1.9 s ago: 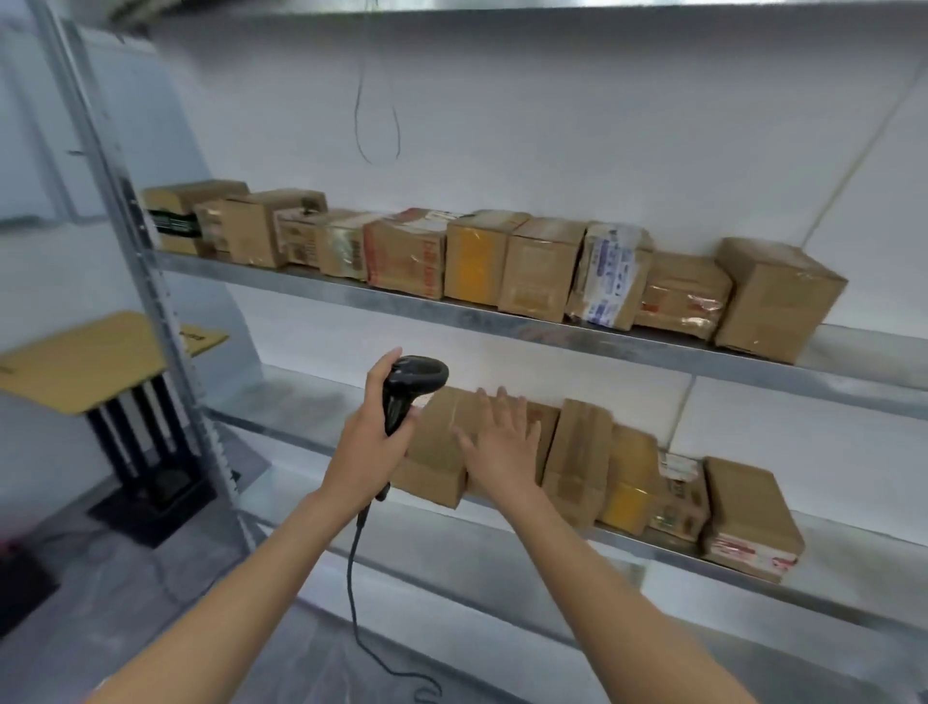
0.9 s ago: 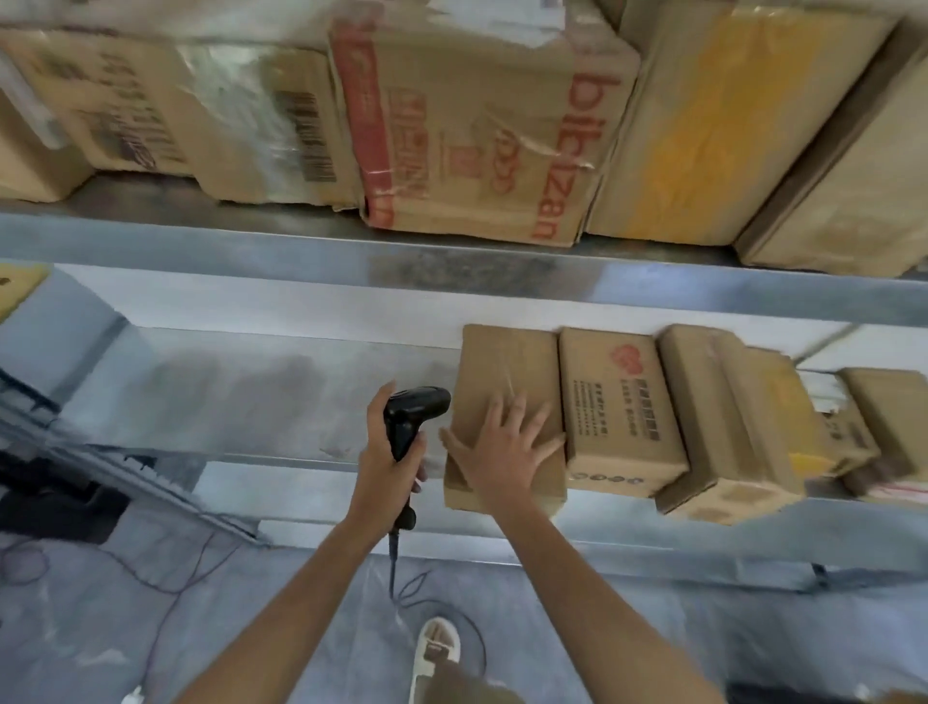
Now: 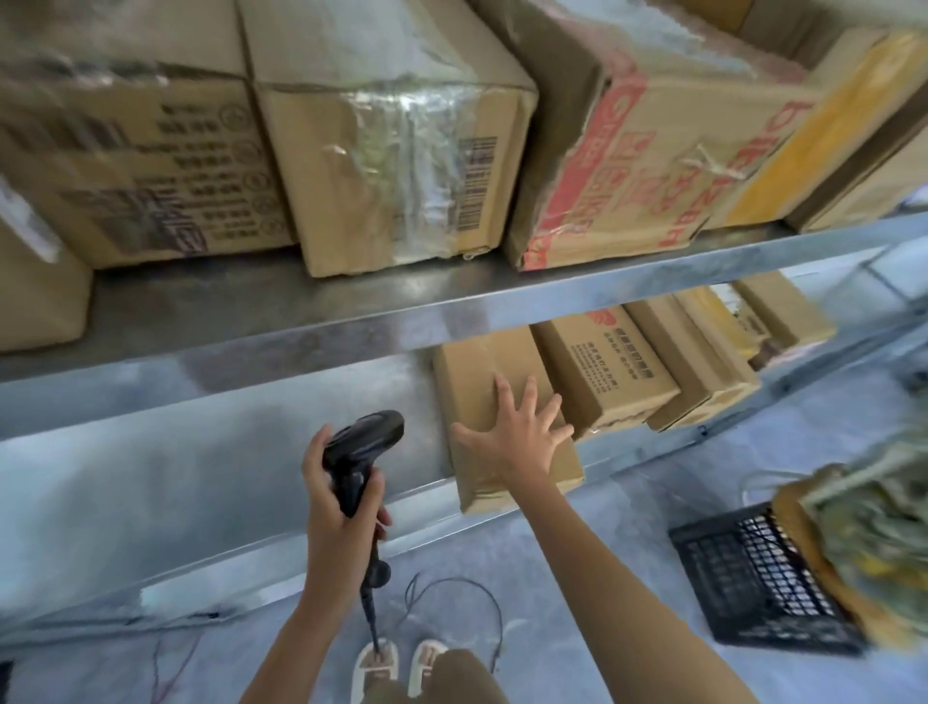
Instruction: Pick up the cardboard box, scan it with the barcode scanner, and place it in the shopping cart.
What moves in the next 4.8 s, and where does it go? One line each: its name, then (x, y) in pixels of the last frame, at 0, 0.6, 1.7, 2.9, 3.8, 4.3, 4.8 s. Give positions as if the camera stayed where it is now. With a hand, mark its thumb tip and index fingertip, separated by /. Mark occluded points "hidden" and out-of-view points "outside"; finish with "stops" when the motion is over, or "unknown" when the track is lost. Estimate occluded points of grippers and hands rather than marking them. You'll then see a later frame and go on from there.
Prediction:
black barcode scanner: (357, 454) (390, 419) (376, 427) (354, 447) (661, 412) outside outside
cardboard box labeled 7786: (503, 414) (514, 406) (482, 443) (486, 441) (744, 502) outside outside
left hand: (374, 469)/(339, 426) (408, 437)/(370, 388) (385, 455)/(371, 401) (338, 480)/(360, 431) (653, 448)/(660, 379) outside outside
right hand: (453, 423)/(500, 374) (502, 402)/(512, 360) (521, 437)/(534, 401) (514, 411)/(511, 371) (817, 520)/(825, 478) outside outside

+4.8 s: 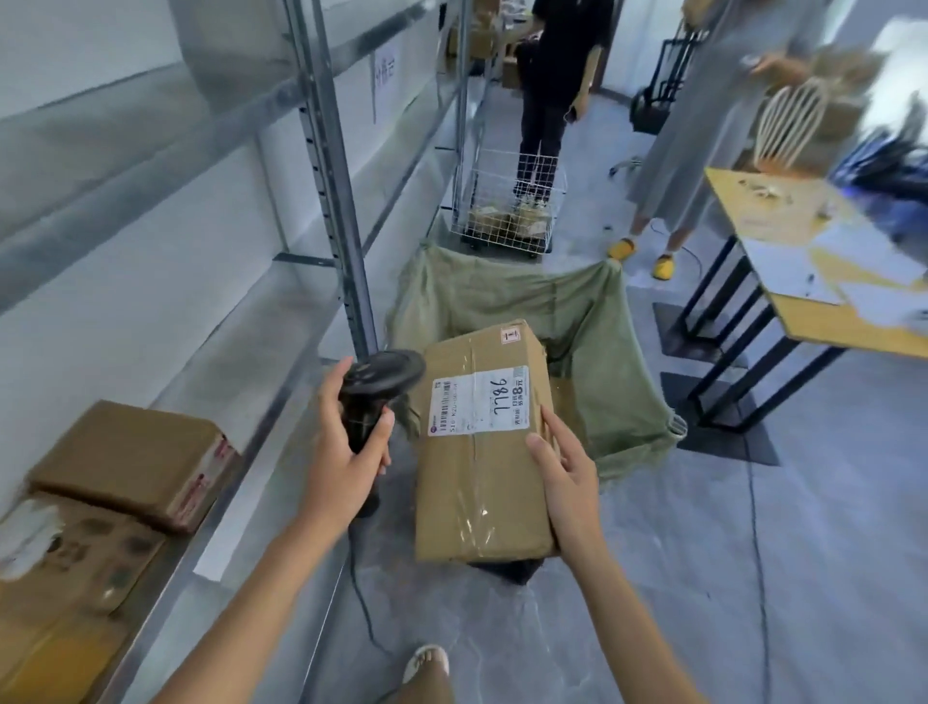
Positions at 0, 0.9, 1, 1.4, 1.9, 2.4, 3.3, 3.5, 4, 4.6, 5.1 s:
black barcode scanner: (374, 392) (485, 313) (494, 314) (497, 316) (431, 301) (448, 315) (404, 333) (337, 400) outside hidden hidden
cardboard box labeled 7786: (483, 443) (572, 369) (570, 366) (567, 365) (525, 348) (566, 367) (555, 365) (555, 365) (555, 365) hidden hidden
left hand: (383, 413)/(362, 361) (488, 333)/(476, 290) (495, 336)/(488, 290) (499, 338)/(492, 291) (436, 322)/(424, 276) (452, 334)/(437, 291) (411, 356)/(392, 308) (354, 418)/(310, 376) outside unknown
right hand: (528, 434)/(541, 407) (585, 369)/(598, 358) (581, 368)/(594, 357) (568, 367)/(589, 350) (521, 348)/(540, 337) (562, 369)/(586, 351) (481, 335)/(497, 301) (414, 363)/(417, 319) outside outside outside

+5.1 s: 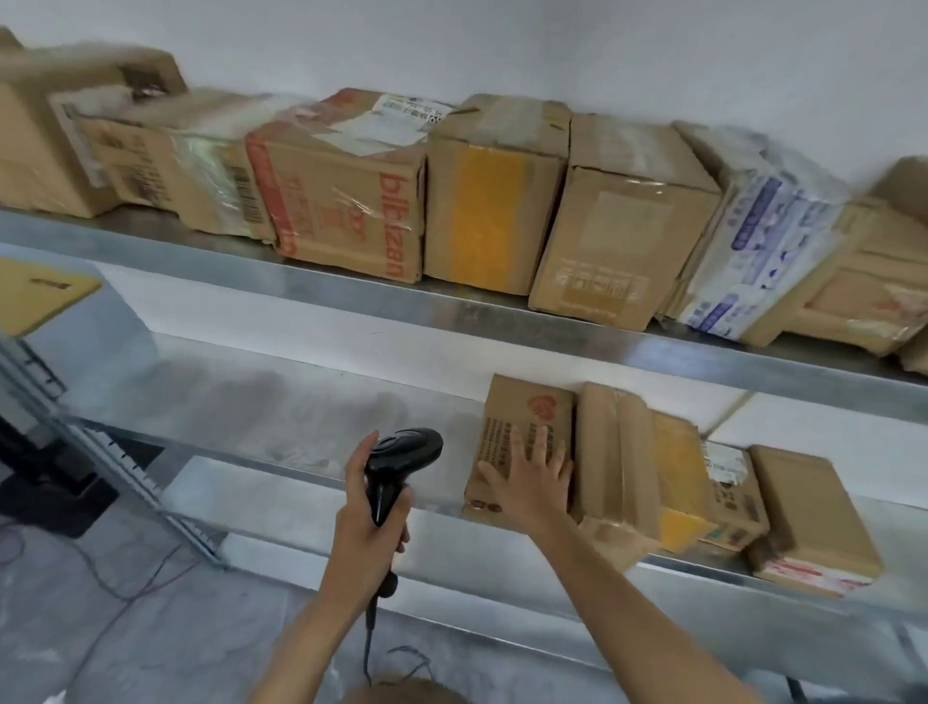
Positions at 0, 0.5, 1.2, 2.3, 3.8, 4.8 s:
black barcode scanner: (396, 464) (359, 397) (321, 394) (328, 399) (327, 395) (519, 441)
cardboard box with red heart logo: (522, 447) (457, 446) (427, 434) (479, 459) (443, 432) (521, 614)
left hand: (405, 487)/(383, 435) (365, 422)/(349, 370) (330, 420)/(311, 369) (337, 424)/(321, 374) (331, 426)/(323, 368) (512, 479)/(523, 408)
right hand: (482, 458)/(518, 423) (400, 438)/(456, 410) (425, 428)/(447, 392) (435, 438)/(491, 413) (416, 448)/(480, 417) (519, 659)/(621, 656)

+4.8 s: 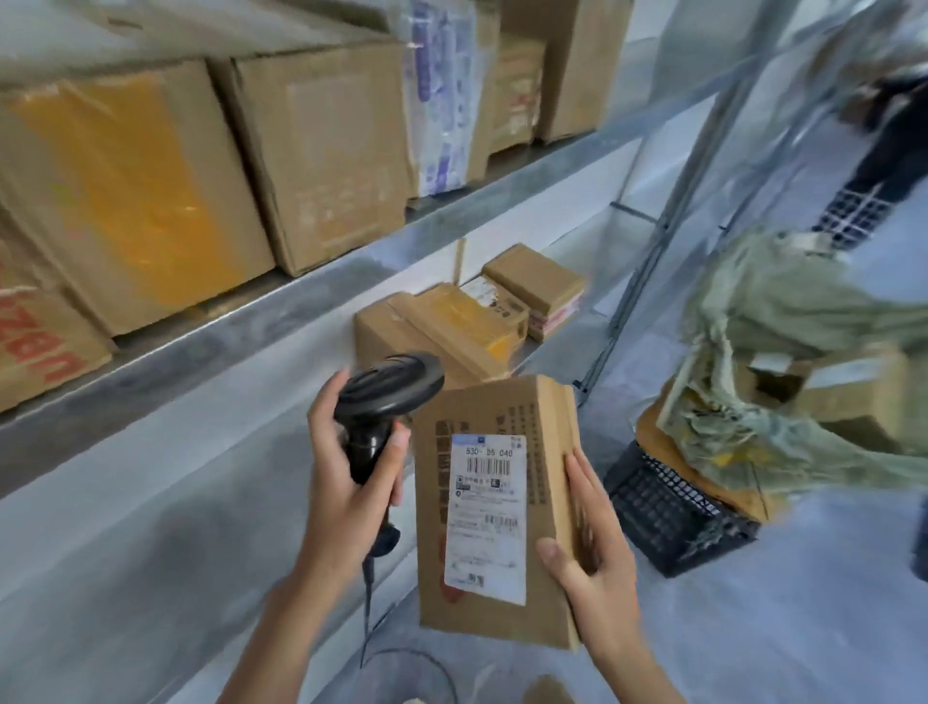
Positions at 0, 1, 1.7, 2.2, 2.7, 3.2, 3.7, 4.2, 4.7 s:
black barcode scanner: (381, 402) (817, 281) (787, 253) (777, 268) (781, 242) (735, 292) (553, 352) (368, 418) (322, 458)
cardboard box with red heart logo: (497, 508) (860, 385) (822, 343) (779, 375) (776, 375) (776, 375) hidden hidden hidden
cardboard box printed Algn: (420, 341) (420, 341) (420, 341) (420, 341) (420, 341) (420, 341) (420, 341) (426, 368) (390, 412)
left hand: (403, 435)/(360, 373) (816, 303)/(818, 252) (785, 269)/(790, 230) (777, 281)/(773, 249) (774, 264)/(787, 219) (727, 316)/(745, 264) (556, 370)/(550, 331) (388, 432)/(344, 403) (346, 465)/(288, 451)
right hand: (536, 530)/(567, 453) (909, 393)/outside (831, 330)/(861, 326) (774, 359)/(797, 357) (778, 330)/(798, 321) (736, 290)/(738, 258) (545, 351)/(530, 302) (401, 378)/(407, 324) (391, 388)/(383, 350)

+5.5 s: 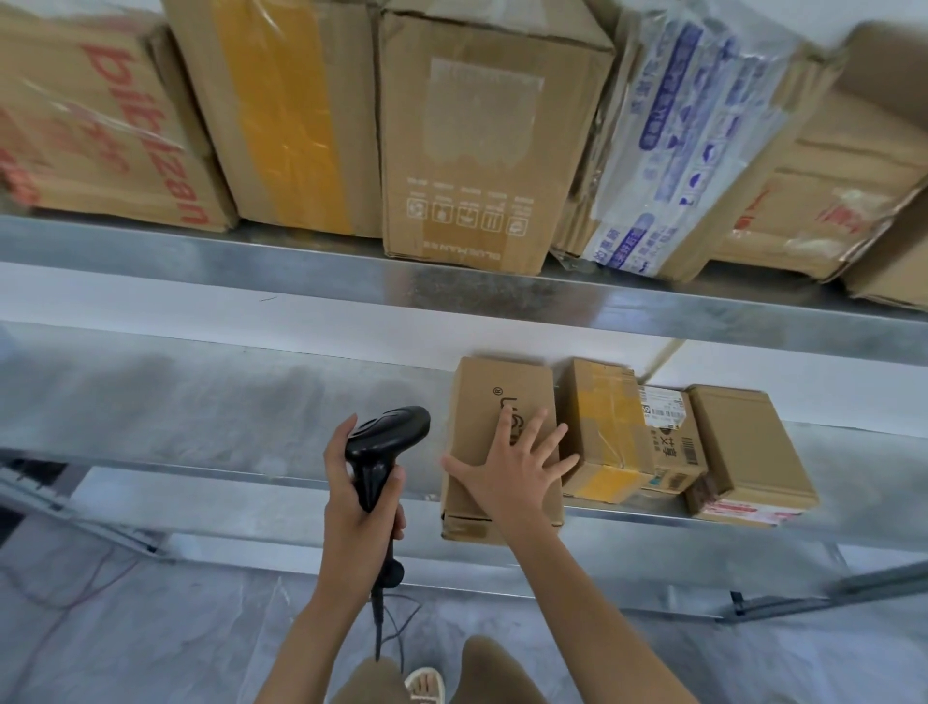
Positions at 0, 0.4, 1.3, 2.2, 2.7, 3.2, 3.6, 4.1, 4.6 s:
black barcode scanner: (380, 446) (373, 449) (377, 451) (367, 438) (366, 438) (387, 432) (558, 442) outside outside
cardboard box printed Algn: (503, 447) (502, 447) (517, 444) (498, 444) (488, 449) (515, 465) (681, 586) outside outside
left hand: (395, 471)/(362, 417) (389, 475)/(353, 421) (392, 476)/(360, 421) (384, 466)/(342, 413) (380, 472)/(338, 416) (402, 468)/(361, 408) (557, 479)/(558, 419) outside outside
right hand: (442, 452)/(511, 403) (450, 446)/(514, 405) (468, 439)/(527, 390) (499, 471)/(551, 409) (487, 476)/(541, 413) (523, 493)/(580, 430) (732, 642)/(811, 582) outside outside

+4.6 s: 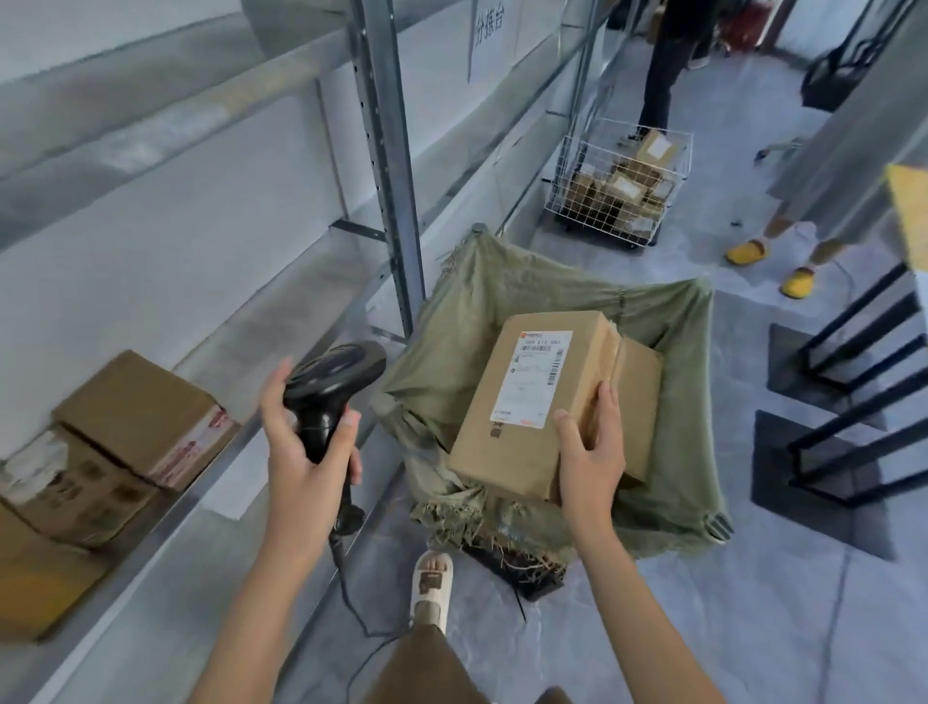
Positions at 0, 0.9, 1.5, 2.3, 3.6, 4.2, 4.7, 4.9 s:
black barcode scanner: (328, 389) (360, 284) (336, 319) outside outside outside outside outside
cardboard box printed Algn: (536, 402) (492, 360) (479, 363) hidden hidden hidden hidden hidden
small box with yellow tape: (36, 578) (36, 578) (36, 578) (36, 578) outside outside outside (3, 577)
left hand: (347, 413)/(302, 359) (369, 308)/(347, 258) (352, 346)/(316, 291) outside outside outside outside outside
right hand: (559, 412)/(604, 381) (453, 356)/(480, 344) (463, 328)/(482, 302) outside outside outside outside outside

